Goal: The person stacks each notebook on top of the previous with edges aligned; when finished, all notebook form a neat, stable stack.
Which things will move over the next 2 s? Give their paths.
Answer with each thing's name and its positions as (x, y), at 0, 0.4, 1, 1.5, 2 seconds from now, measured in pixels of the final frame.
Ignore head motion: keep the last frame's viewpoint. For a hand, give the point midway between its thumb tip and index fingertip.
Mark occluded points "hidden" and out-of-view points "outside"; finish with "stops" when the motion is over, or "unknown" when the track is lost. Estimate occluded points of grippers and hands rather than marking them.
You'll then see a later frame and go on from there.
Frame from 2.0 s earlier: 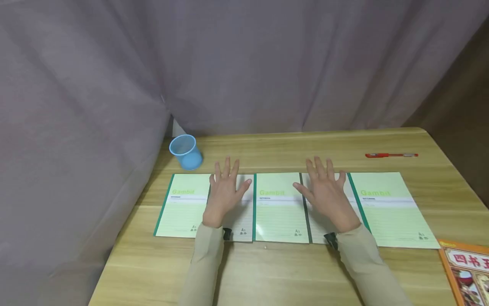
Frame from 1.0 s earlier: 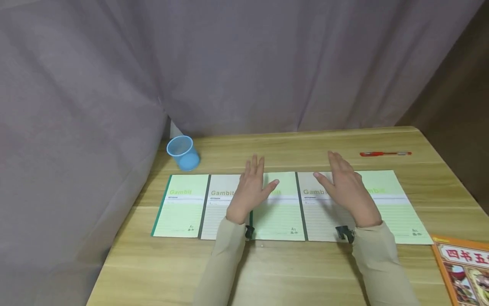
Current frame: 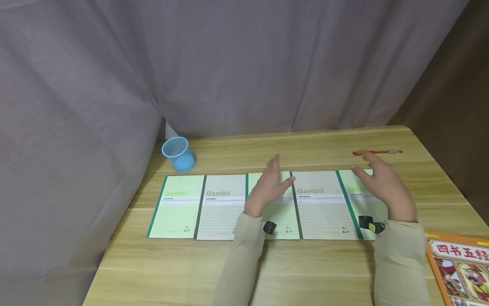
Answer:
left hand: (293, 165) (303, 168) (318, 177) (334, 185) (348, 192)
right hand: (361, 157) (373, 161) (395, 166) (404, 175) unknown

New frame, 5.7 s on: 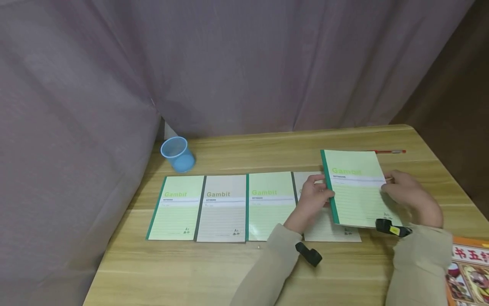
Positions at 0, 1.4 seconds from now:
light green notebook: (358, 188) (324, 174)
left hand: (338, 183) (303, 170)
right hand: (389, 183) (357, 168)

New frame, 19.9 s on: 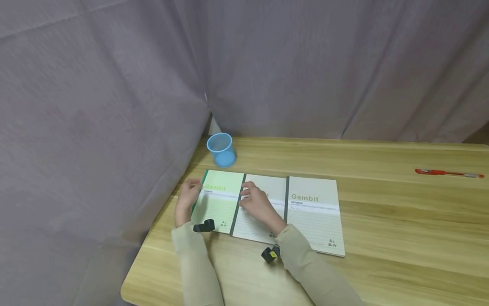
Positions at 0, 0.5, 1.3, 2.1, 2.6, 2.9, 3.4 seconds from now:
left hand: (209, 182) (207, 184) (207, 193) (204, 192) (203, 189) (204, 186) unknown

